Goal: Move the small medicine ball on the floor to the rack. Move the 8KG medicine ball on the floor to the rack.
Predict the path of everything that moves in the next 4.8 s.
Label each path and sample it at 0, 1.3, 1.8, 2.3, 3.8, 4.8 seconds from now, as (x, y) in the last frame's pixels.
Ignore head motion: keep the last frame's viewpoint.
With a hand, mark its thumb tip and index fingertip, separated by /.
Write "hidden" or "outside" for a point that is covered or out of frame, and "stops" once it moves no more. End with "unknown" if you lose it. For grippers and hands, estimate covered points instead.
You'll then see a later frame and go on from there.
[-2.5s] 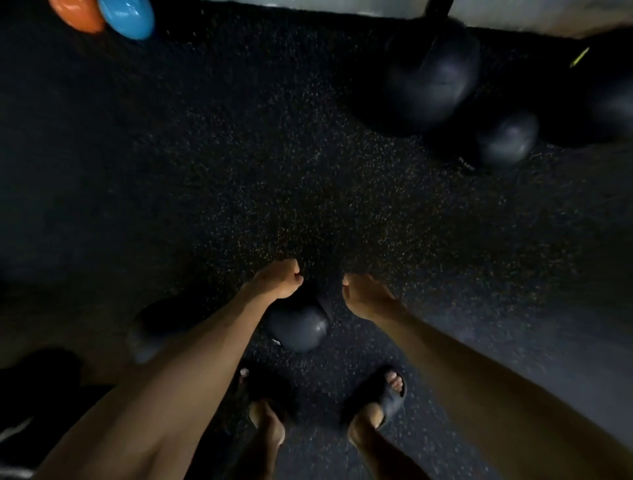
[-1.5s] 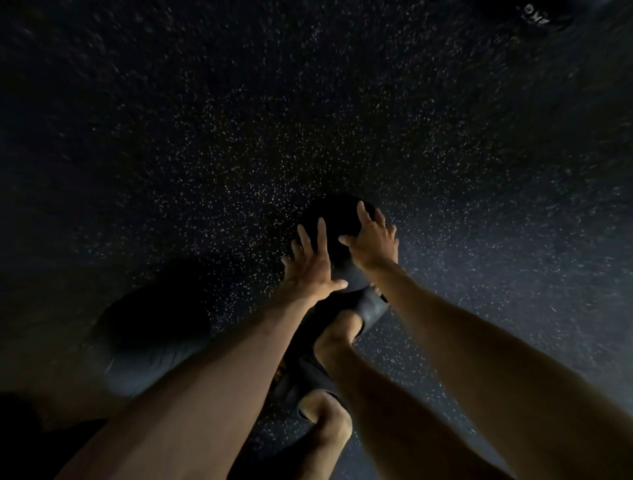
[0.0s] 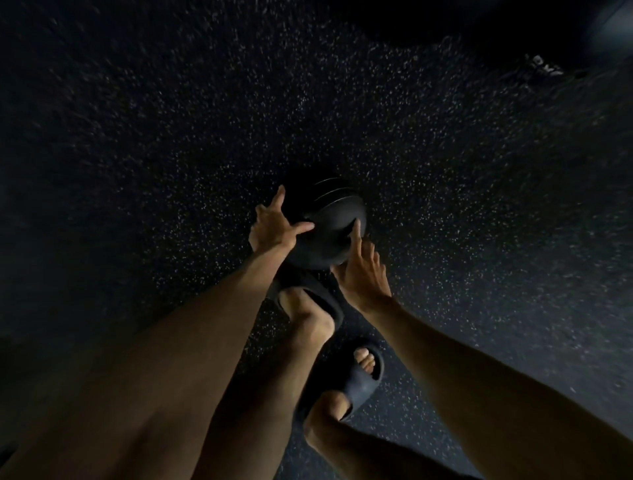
small black medicine ball: (322, 224) (311, 99) (320, 64) (322, 17) outside outside
left hand: (312, 222)/(279, 186) (295, 72)/(269, 75) (324, 94)/(299, 43) outside outside unknown
right hand: (330, 262)/(358, 221) (314, 119)/(333, 85) (338, 10)/(347, 20) (301, 48)/(333, 1) outside unknown

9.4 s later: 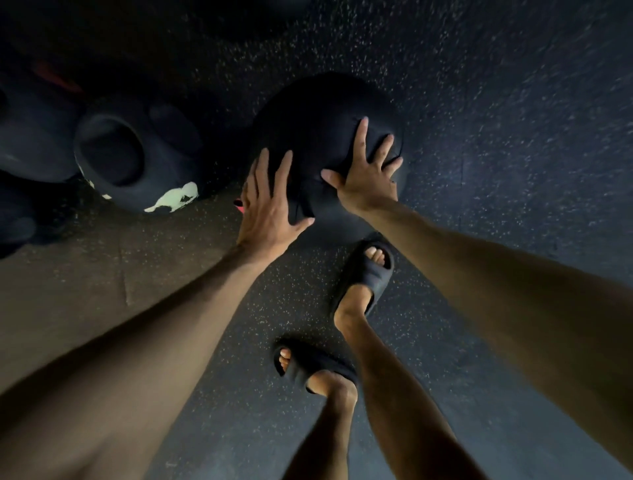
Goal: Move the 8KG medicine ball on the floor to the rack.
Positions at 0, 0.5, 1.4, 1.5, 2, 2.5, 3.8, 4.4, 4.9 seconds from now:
large black 8KG medicine ball: (327, 158) (339, 113) (373, 33) (374, 31) (391, 0) outside outside outside outside
left hand: (314, 222)/(285, 156) (350, 89)/(288, 46) outside outside outside outside outside outside outside
right hand: (322, 170)/(365, 123) (385, 81)/(411, 60) outside outside outside outside outside outside outside

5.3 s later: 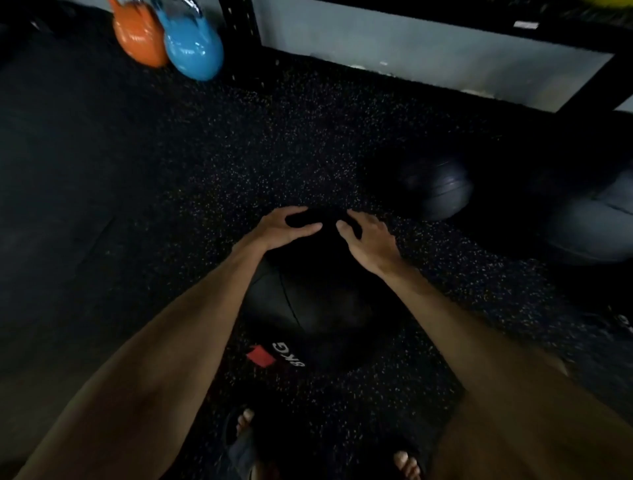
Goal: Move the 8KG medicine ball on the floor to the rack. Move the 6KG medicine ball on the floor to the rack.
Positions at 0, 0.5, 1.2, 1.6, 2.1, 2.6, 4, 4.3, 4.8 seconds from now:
large black 8KG medicine ball: (322, 289) (323, 258) (317, 220) (318, 205) (324, 188) (338, 156) (331, 138) stops
left hand: (324, 223)/(308, 209) (321, 219)/(304, 187) (297, 172)/(280, 163) (297, 208)/(273, 178) (315, 183)/(270, 159) (329, 118)/(299, 105) (220, 230)/(224, 233) (84, 398)/(93, 397) outside
right hand: (340, 222)/(348, 212) (338, 179)/(342, 186) (322, 215)/(346, 180) (323, 180)/(345, 153) (340, 150)/(357, 130) (368, 108)/(387, 99) (247, 187)/(246, 189) (143, 362)/(153, 363) outside

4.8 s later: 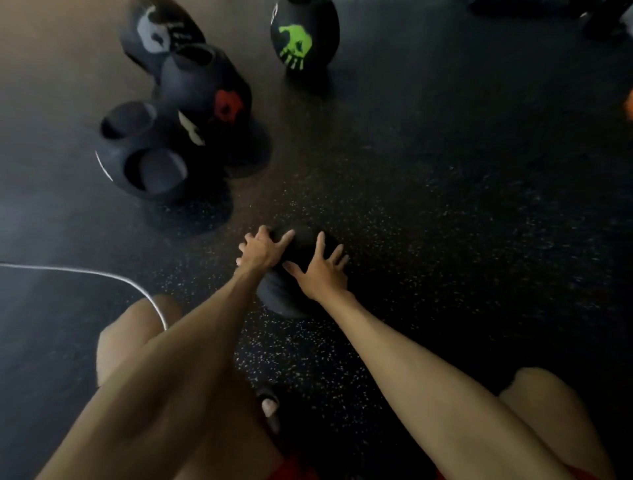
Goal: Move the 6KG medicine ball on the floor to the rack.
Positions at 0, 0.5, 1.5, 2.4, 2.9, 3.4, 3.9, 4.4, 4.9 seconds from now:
small black 6KG medicine ball: (296, 273) (330, 229) (405, 211) (472, 217) (520, 221) (541, 238) (542, 230) (558, 232) (593, 228)
left hand: (293, 231)/(271, 229) (325, 211)/(310, 202) (402, 185)/(386, 174) (488, 210)/(474, 179) (552, 226)/(527, 211) (593, 247)/(595, 251) (593, 244)/(580, 245) (573, 230)/(604, 228) (628, 227)/(628, 219)
right hand: (287, 259)/(323, 235) (364, 206)/(366, 221) (439, 225)/(441, 231) (497, 247)/(482, 259) (517, 224)/(532, 256) (583, 274)/(573, 285) (579, 244)/(581, 265) (611, 255)/(598, 271) (618, 230)/outside

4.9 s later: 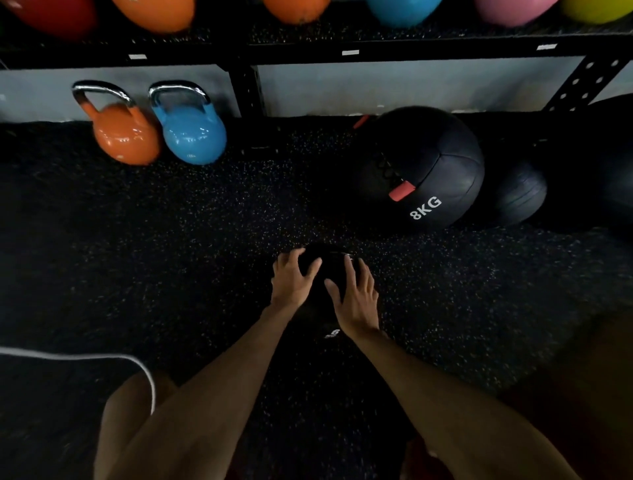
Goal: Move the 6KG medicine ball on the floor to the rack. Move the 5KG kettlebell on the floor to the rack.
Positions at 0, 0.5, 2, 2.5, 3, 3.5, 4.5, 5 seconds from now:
small black 6KG medicine ball: (322, 294) (324, 248) (296, 174) (296, 174) (296, 174) (296, 174) hidden hidden
left hand: (321, 262)/(303, 249) (322, 229)/(302, 212) (263, 189)/(269, 191) unknown
right hand: (330, 279)/(349, 257) (329, 252)/(346, 228) (303, 166)/(304, 175) outside unknown

